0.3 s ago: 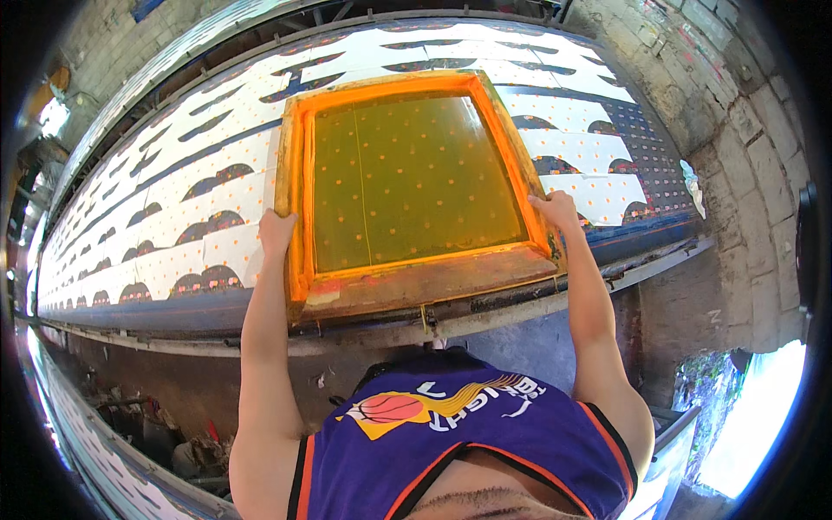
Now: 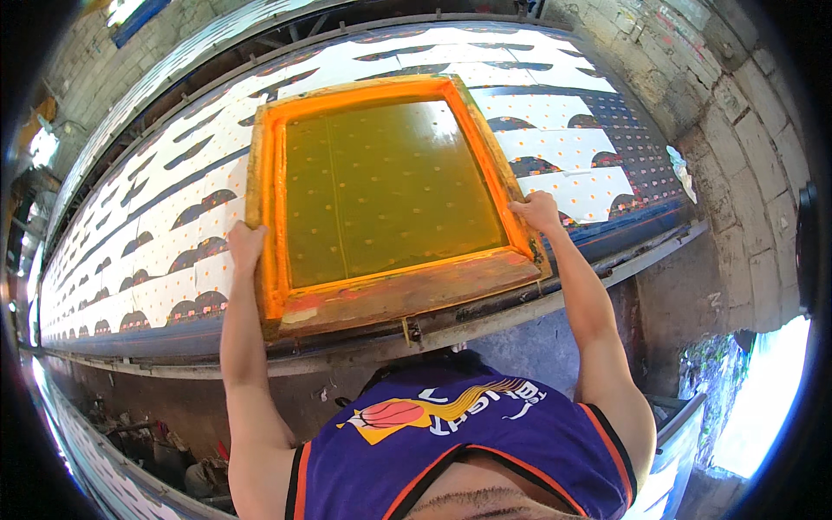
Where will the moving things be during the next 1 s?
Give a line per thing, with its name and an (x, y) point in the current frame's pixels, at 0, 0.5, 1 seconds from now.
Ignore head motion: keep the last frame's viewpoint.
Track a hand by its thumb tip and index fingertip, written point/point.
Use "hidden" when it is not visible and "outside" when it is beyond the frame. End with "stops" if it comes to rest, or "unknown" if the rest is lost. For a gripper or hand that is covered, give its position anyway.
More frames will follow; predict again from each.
wooden screen printing frame with orange edges: (386, 191) (522, 152) (631, 151)
left hand: (263, 228)/(247, 230) (357, 173)/(337, 178) (530, 150)/(509, 150)
right hand: (508, 203)/(530, 210) (629, 180)/(639, 187) (687, 184)/(693, 191)

